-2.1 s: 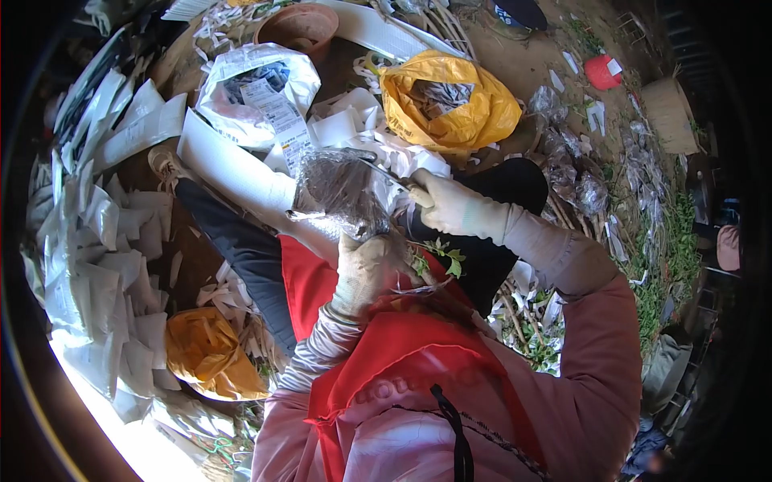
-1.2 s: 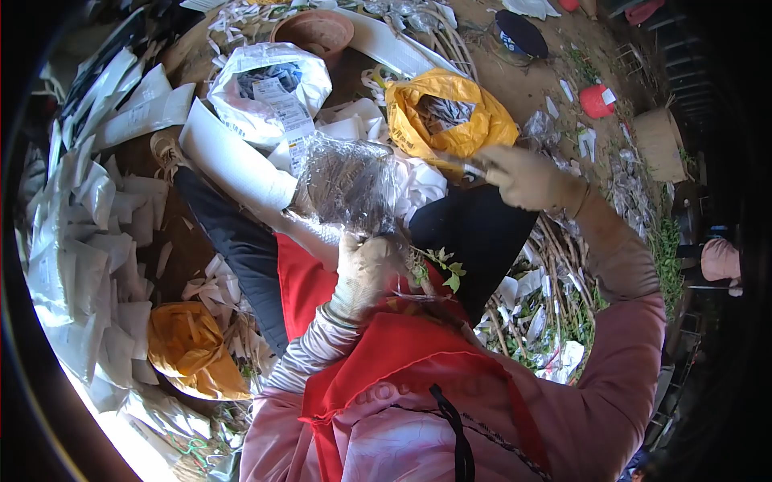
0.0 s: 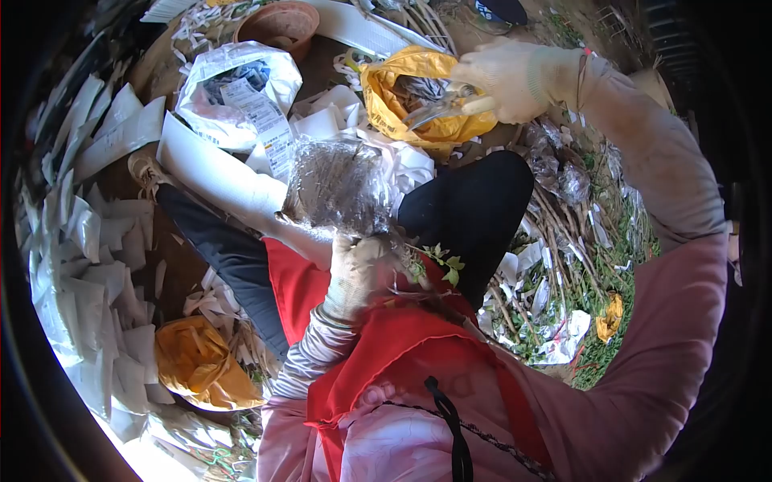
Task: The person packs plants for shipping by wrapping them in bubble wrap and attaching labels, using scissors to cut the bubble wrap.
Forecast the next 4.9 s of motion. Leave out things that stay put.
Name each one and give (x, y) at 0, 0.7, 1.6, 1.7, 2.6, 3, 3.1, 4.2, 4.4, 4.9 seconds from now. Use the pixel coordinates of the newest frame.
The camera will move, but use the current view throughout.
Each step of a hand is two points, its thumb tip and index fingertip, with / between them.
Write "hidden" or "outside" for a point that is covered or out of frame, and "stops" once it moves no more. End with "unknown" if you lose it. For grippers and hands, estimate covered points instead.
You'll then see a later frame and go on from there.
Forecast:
sapling with plastic-wrapped roots: (356, 211) (360, 196) (359, 202) (357, 202) (371, 208) (417, 189) (412, 201) (476, 160) (453, 180) (438, 197)
left hand: (383, 242)/(384, 227) (344, 237)/(349, 229) (314, 228)/(274, 207) (305, 227)/(270, 203) (319, 226)/(326, 241) (349, 206)/(330, 182) (381, 198)/(357, 172) (280, 162)/(303, 182) (340, 160)/(353, 144) (378, 194)/(391, 159)
right hand: (490, 106)/(465, 83) (396, 235)/(404, 243) (403, 262)/(419, 247) (404, 260)/(420, 245) (414, 251)/(427, 243) (436, 238)/(427, 233) (429, 243)/(423, 240) (482, 218)/(473, 220) (478, 250)/(459, 252) (460, 258)/(445, 270)

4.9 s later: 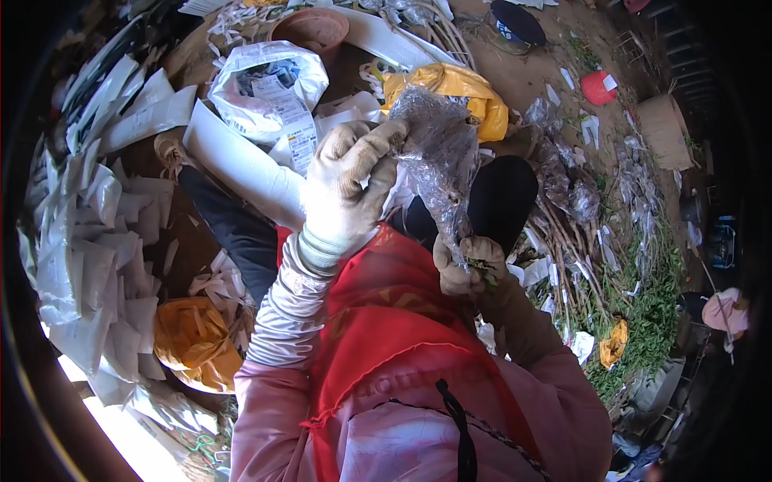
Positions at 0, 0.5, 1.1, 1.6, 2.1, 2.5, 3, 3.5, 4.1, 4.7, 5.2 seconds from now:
sapling with plastic-wrapped roots: (440, 175) (428, 182) (430, 179) (474, 167) (459, 171) (478, 149) (414, 134) (336, 199) (348, 246) (340, 239) (326, 233)
long white bubble mailer: (256, 175) (256, 175) (256, 175) (256, 175) (256, 175) (264, 179) (259, 179) (246, 165) (238, 179) (222, 177) (231, 180)
left hand: (385, 163)/(398, 130) (362, 171)/(382, 151) (369, 167)/(377, 149) (365, 151)/(355, 128) (396, 135)/(403, 124) (329, 218)/(314, 204) (346, 235)/(320, 212) (294, 199)/(294, 191) (304, 213)/(303, 197) (275, 227)/(261, 199) (266, 232)/(252, 227)
right hand: (461, 243)/(445, 250) (456, 241)/(435, 255) (462, 241)/(441, 249) (498, 222)/(473, 245) (481, 239)/(463, 267) (496, 214)/(474, 246) (439, 167)/(420, 192) (393, 225)/(375, 238) (373, 263)/(370, 261) (330, 226)/(333, 243) (320, 221)/(319, 238)

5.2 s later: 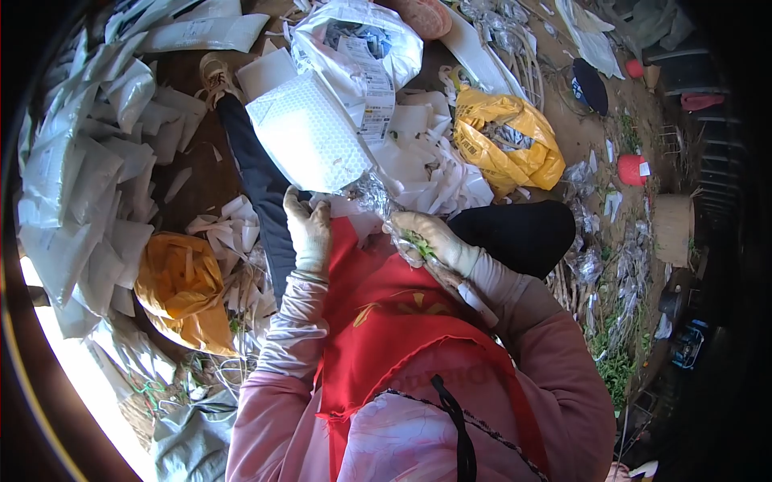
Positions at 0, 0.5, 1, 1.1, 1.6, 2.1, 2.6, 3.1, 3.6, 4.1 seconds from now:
sapling with plastic-wrapped roots: (401, 229) (400, 222) (403, 220) (403, 218) (410, 253) (434, 249) (454, 270) (436, 264) (447, 234) (455, 265)
long white bubble mailer: (304, 130) (300, 129) (304, 134) (302, 137) (309, 130) (328, 138) (344, 129) (324, 131) (326, 100) (381, 131)
left hand: (321, 200)/(304, 188) (326, 213)/(326, 208) (332, 226)/(326, 219) (353, 226)/(349, 217) (367, 182)/(330, 150) (381, 183)/(385, 152) (399, 158)/(399, 142) (370, 203)/(359, 161) (342, 172)/(312, 131) (406, 212)/(393, 212)
right hand: (400, 214)/(390, 231) (398, 209)/(397, 223) (402, 206)/(400, 214) (390, 202)/(392, 209) (385, 224)/(391, 210) (423, 212)/(413, 196) (509, 372)/(538, 336) (505, 362)/(505, 360) (514, 353)/(508, 353) (503, 354)/(491, 356)

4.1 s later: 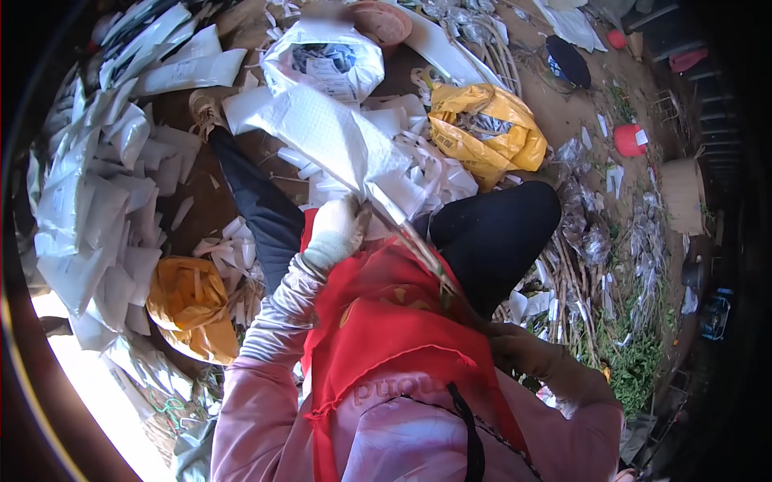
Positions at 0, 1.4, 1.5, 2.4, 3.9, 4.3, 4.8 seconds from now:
long white bubble mailer: (328, 135) (293, 152) (293, 168) (308, 173) (267, 196) (278, 205) (286, 168)
left hand: (366, 205)/(356, 208) (320, 250)/(322, 252) (311, 264)/(310, 257) (342, 244)/(335, 230) (242, 275)/(244, 268) (265, 268)/(261, 269) (218, 258)/(226, 257)
right hand: (483, 339)/(472, 342) (307, 218)/(312, 214) (317, 215)/(320, 202) (346, 273)/(340, 271) (328, 234)/(345, 229) (331, 241)/(339, 236) (360, 136)/(362, 134)

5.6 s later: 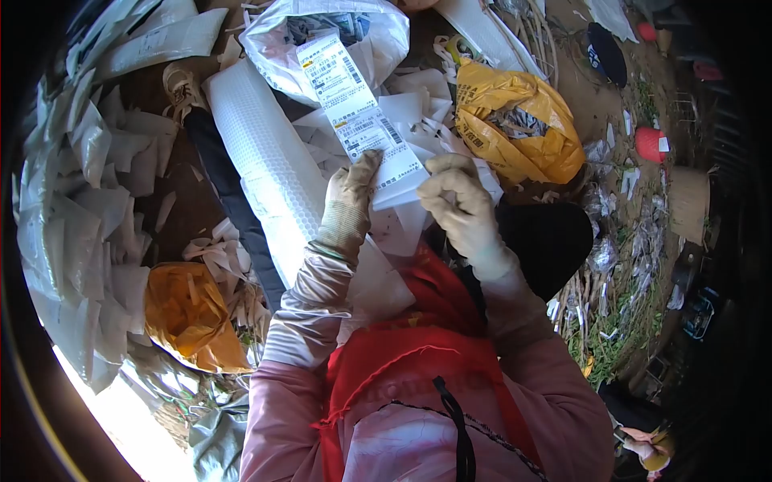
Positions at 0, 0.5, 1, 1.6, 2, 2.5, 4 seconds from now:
long white bubble mailer: (287, 195) (280, 195) (271, 195) (260, 207) (46, 247) hidden hidden
long white bubble mailer: (485, 34) (485, 34) (485, 34) (485, 34) (485, 34) (485, 34) outside
printed shipping label: (408, 217) (287, 171) (272, 193) (242, 197) hidden hidden hidden
strip of shipping labels: (356, 114) (336, 112) stops
left hand: (370, 156)/(384, 159) (377, 285)/(367, 252) (356, 298)/(351, 272) (338, 302)/(313, 273) (177, 351)/(156, 302) (54, 177)/(39, 178) outside
right hand: (434, 196)/(434, 187) (297, 148)/(293, 123) (262, 209)/(258, 177) (274, 222)/(272, 220) (147, 334)/(99, 272) (503, 83)/(505, 82) unknown

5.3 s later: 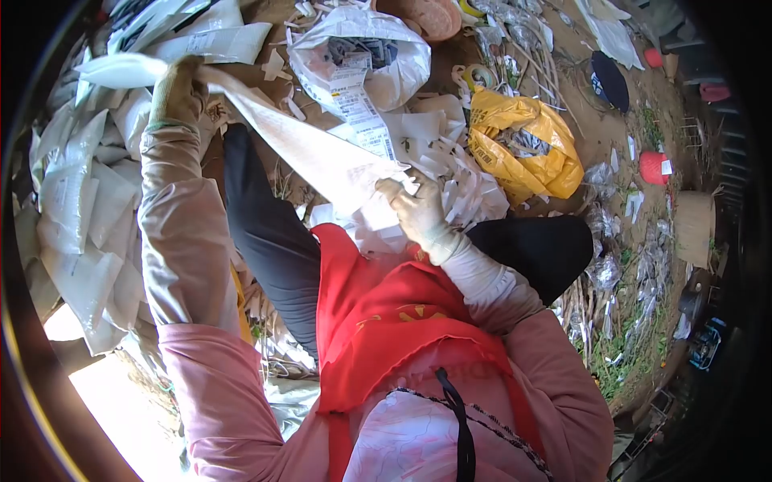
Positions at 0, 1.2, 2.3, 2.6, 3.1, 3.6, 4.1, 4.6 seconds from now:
long white bubble mailer: (271, 127) (306, 124) (319, 130) (316, 124) (322, 117) (330, 110) (335, 110) (322, 97)
left hand: (194, 56)/(197, 58) (353, 208)/(353, 193) (365, 204)/(343, 170) (343, 192)/(338, 159) (369, 180)/(353, 151) (355, 176)/(343, 145) (332, 168)/(329, 144) (325, 193)/(320, 161)
right hand: (384, 186)/(379, 169) (376, 184)/(371, 178) (383, 191)/(374, 177) (392, 176)/(386, 150) (379, 172)/(399, 164) (404, 170)/(406, 183) (415, 201)/(417, 202) (520, 154)/(520, 149)

